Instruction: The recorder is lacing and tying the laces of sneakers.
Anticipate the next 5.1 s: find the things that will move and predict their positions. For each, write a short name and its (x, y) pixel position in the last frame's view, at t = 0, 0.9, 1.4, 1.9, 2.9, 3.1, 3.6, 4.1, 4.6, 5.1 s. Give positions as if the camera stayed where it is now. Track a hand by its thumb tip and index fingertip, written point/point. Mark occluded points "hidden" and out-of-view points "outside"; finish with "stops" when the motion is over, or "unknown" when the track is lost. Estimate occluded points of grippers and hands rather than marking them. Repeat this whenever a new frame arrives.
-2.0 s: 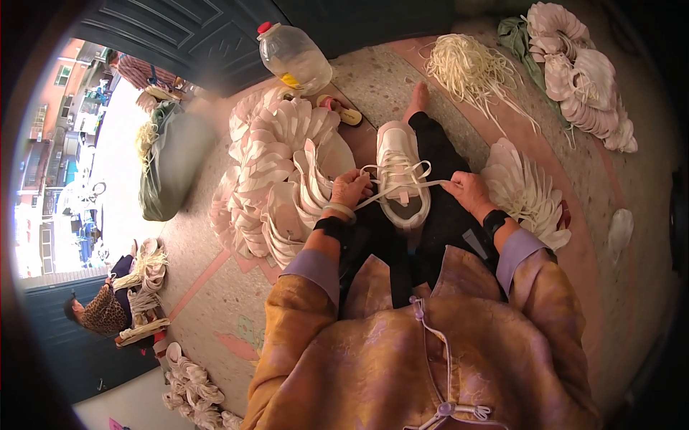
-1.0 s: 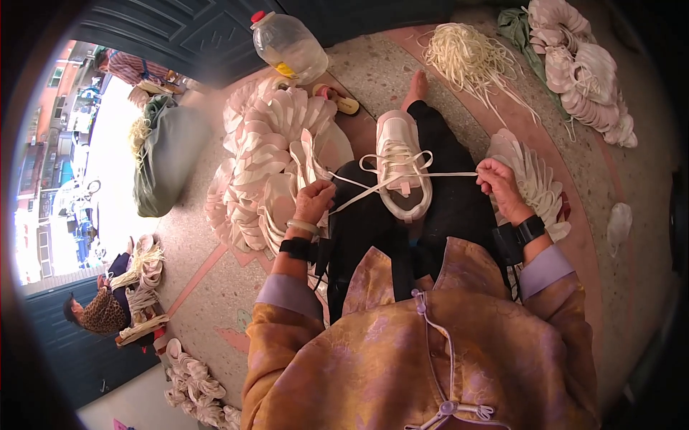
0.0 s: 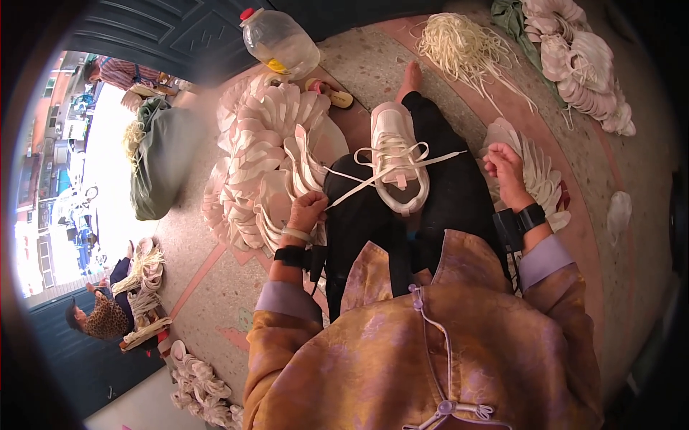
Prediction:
white and pink sneaker upper: (321, 153) (321, 153) (325, 149) (304, 155) (294, 176) (303, 170) (305, 163) (344, 163) (396, 154) (385, 154)
left hand: (326, 198)/(327, 201) (320, 168)/(317, 161) (320, 138)/(317, 135) (286, 172)/(286, 174) (265, 198)/(267, 207) (281, 195)/(273, 196) (304, 197)/(290, 186) (344, 209)/(318, 166) (419, 208)/(426, 175) (412, 187)/(408, 173)
right hand: (490, 152)/(487, 150) (462, 167)/(470, 172) (465, 167)/(473, 174) (471, 164)/(480, 170) (451, 159)/(459, 162) (459, 162)/(467, 166) (459, 163)/(467, 166) (456, 163)/(464, 167) (458, 158)/(463, 163) (429, 175)/(428, 155)

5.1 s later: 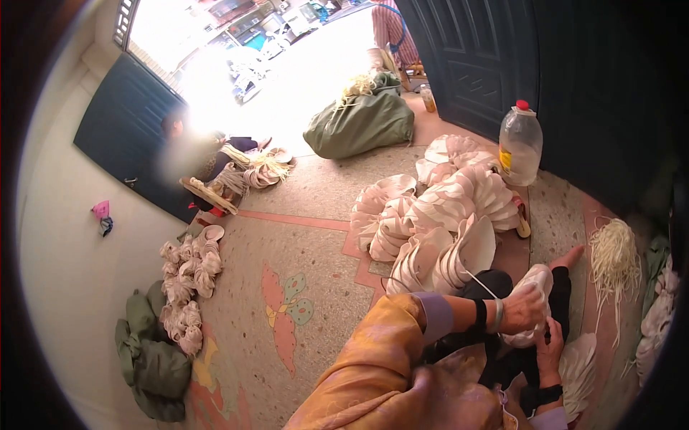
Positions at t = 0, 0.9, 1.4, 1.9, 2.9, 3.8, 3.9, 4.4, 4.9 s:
white shoelace: hidden hidden hidden (562, 389) (576, 375) (539, 354) (534, 339) (541, 297) (536, 306)
left hand: (528, 330)/(535, 320) (523, 318)/(533, 299) (503, 308)/(513, 296) (499, 309)/(509, 295) (528, 328)/(551, 315) (519, 346)/(518, 346) (523, 346)/(524, 345) (522, 303)/(527, 294) (508, 315)/(512, 305)
right hand: (540, 331)/(548, 319) (536, 340)/(546, 324) (575, 379)/(575, 379) (557, 389)/(558, 387) (560, 363)/(565, 356) (552, 357)/(559, 349) (532, 348)/(538, 337) (540, 312)/(538, 315) (530, 323)/(526, 327)

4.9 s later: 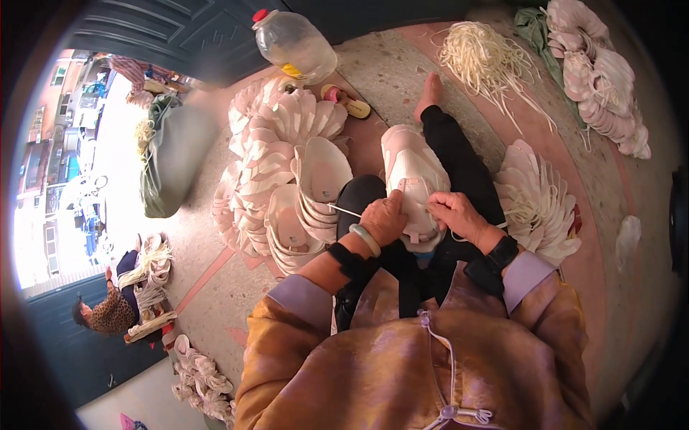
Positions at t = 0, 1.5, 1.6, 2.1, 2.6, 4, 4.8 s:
left hand: (401, 214)/(396, 203) (414, 182)/(405, 177) (413, 181)/(403, 176) (411, 183)/(400, 177) (412, 183)/(400, 177) (406, 190)/(399, 186) (404, 184)/(404, 179)
right hand: (430, 207)/(430, 212) (434, 176)/(433, 174) (433, 177)/(433, 175) (430, 177)/(433, 176) (430, 179)/(432, 176) (421, 178)/(425, 176) (420, 178)/(420, 178)

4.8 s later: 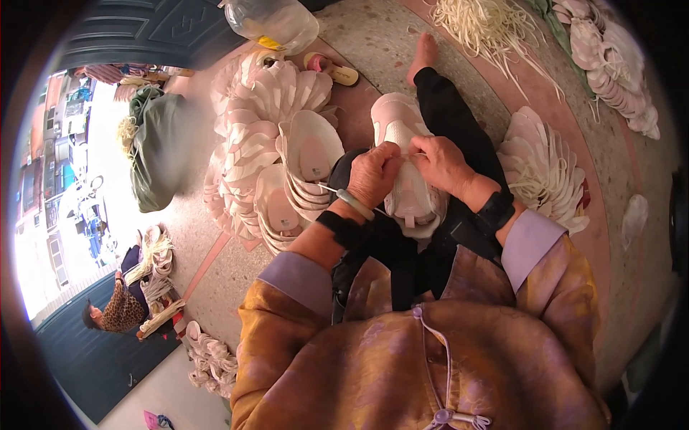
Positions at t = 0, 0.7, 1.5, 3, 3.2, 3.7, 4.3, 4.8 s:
white and pink sneaker upper: (407, 163) (420, 159) (411, 174) (416, 210) stops
white shoelace: (407, 154) (413, 156) (402, 155) (419, 143) (428, 264) (510, 252) (469, 242) (467, 244)
left hand: (397, 160)/(397, 154) (397, 160)/(394, 160) (344, 188)/(338, 170) (89, 185)/(91, 184) (91, 187)/(97, 190) (437, 242)/(460, 201) (456, 252)/(466, 248) (451, 250)/(457, 246)
right hand: (415, 152)/(416, 153) (419, 157)/(422, 156) (444, 160)/(442, 157) unknown

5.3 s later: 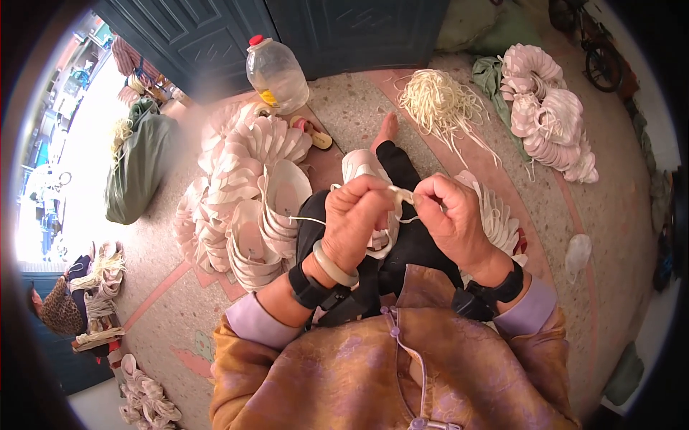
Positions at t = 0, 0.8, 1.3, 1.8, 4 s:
white and pink sneaker upper: (369, 177) (369, 177) (369, 177) (380, 192) (371, 199)
white shoelace: (402, 195) (402, 188) (377, 188) (366, 190) (366, 190)
left hand: (390, 198)/(395, 202) (356, 164)/(365, 169) (264, 159)/(274, 143) (179, 194)/(182, 181) (342, 206)/(339, 211)
right hand: (419, 199)/(423, 201) (443, 185)/(441, 190) (553, 182)/(551, 178) (396, 194)/(390, 186) (409, 191)/(408, 198)

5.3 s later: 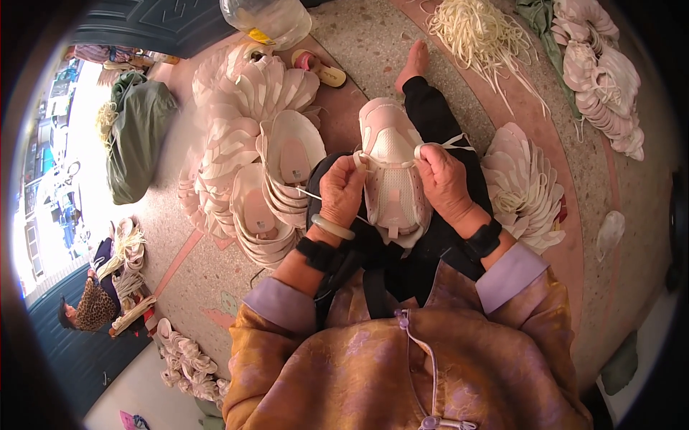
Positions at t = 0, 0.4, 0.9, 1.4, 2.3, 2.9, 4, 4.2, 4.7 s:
white shoelace: (391, 164) (387, 164) (391, 164) (397, 165) (386, 163) (387, 160) (372, 169) (370, 166) (415, 177)
left hand: (365, 164)/(368, 162) (365, 167)/(366, 163) (368, 164)/(365, 165) (378, 161)/(373, 159) (374, 177)/(369, 158) (379, 181)/(370, 167) (367, 183)/(373, 167) (368, 177)/(370, 159) (369, 176)/(365, 154)
right hand: (419, 159)/(423, 154) (415, 162)/(417, 156) (415, 167)/(424, 164) (417, 174)/(423, 169) (390, 182)/(386, 172) (383, 169)/(386, 162) (382, 172)/(383, 171) (382, 171)/(381, 170) (536, 276)/(542, 278)

